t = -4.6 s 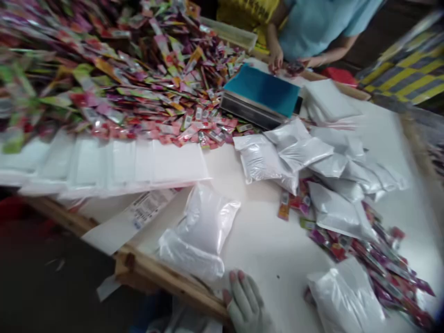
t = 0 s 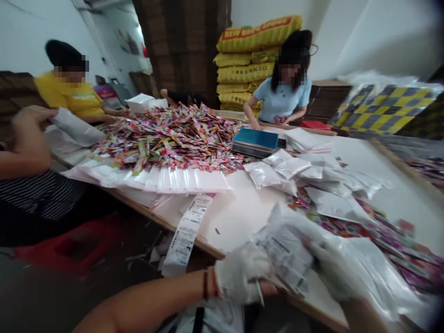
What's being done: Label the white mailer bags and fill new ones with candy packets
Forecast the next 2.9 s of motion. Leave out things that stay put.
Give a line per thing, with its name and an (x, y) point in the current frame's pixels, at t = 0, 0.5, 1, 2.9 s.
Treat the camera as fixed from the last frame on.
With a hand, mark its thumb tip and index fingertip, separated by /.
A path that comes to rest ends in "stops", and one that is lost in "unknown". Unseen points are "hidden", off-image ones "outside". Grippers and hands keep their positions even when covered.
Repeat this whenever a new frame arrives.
strip of shipping labels: (186, 233) (189, 228) (223, 252) hidden
filled white mailer bag: (378, 276) (378, 276) (362, 266) (324, 268)

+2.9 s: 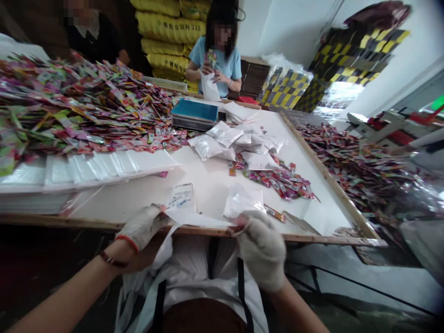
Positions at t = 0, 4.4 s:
single shipping label: (201, 219) (246, 196)
right hand: (239, 223)/(234, 224) (257, 190)/(260, 192)

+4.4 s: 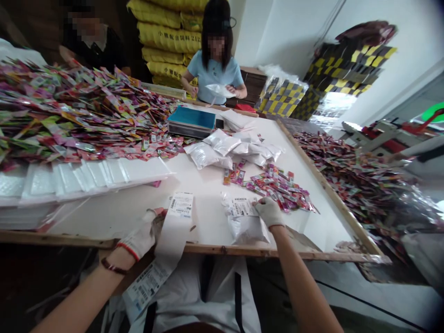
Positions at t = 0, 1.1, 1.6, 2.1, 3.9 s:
strip of shipping labels: (170, 240) (177, 230) (157, 215) (148, 233) (159, 238)
filled white mailer bag: (202, 154) (202, 154) (202, 154) (214, 171) (228, 217)
left hand: (165, 211)/(169, 212) (155, 283)/(159, 271) (153, 205)/(161, 206) (148, 203)/(156, 207) (134, 234)/(129, 239)

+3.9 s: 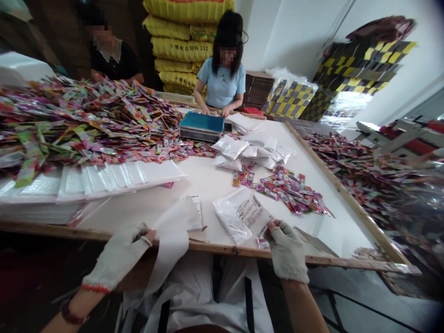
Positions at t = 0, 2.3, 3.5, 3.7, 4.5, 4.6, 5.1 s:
strip of shipping labels: (173, 236) (186, 222) (186, 222) (139, 217) (178, 260) (187, 260) (178, 230)
filled white mailer bag: hidden (234, 226) (176, 233) (226, 235) (237, 221) stops
left hand: (153, 230)/(147, 235) (213, 214)/(213, 214) (145, 232)/(152, 219) (125, 233)/(88, 230) (163, 260)/(178, 254) (185, 263)/(194, 258) (172, 249)/(173, 249)

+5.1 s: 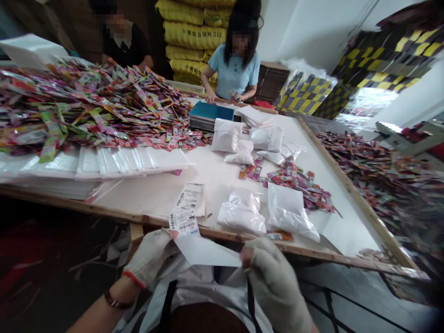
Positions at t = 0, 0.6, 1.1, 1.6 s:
strip of shipping labels: (186, 213) (182, 216) (191, 217) (199, 214)
single shipping label: (208, 252) (246, 211) (238, 211) (246, 206)
left hand: (180, 230)/(181, 230) (175, 222)/(176, 217) (182, 232)/(182, 218) (204, 229)/(207, 216)
right hand: (250, 264)/(241, 267) (263, 207)/(263, 212) (232, 206)/(234, 192) (226, 213)/(224, 205)

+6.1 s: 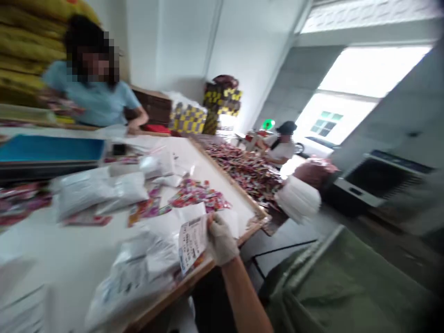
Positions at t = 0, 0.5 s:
single shipping label: (194, 242) (208, 232)
right hand: (210, 219)/(211, 227) (222, 215)/(220, 220)

